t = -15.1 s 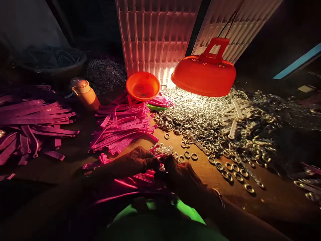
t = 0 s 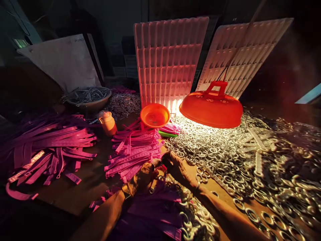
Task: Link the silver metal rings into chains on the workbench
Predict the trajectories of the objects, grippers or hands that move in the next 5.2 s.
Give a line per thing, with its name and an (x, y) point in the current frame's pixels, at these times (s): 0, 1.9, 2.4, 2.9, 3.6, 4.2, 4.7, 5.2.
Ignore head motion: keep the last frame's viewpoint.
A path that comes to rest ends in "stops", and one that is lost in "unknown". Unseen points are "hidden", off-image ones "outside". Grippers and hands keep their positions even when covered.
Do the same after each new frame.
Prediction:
pink plastic strap: hidden hidden (124, 190) (126, 192) (121, 195) (123, 194) (120, 193) (118, 223)
small silver metal ring: hidden hidden hidden hidden hidden (171, 187) (173, 208) hidden

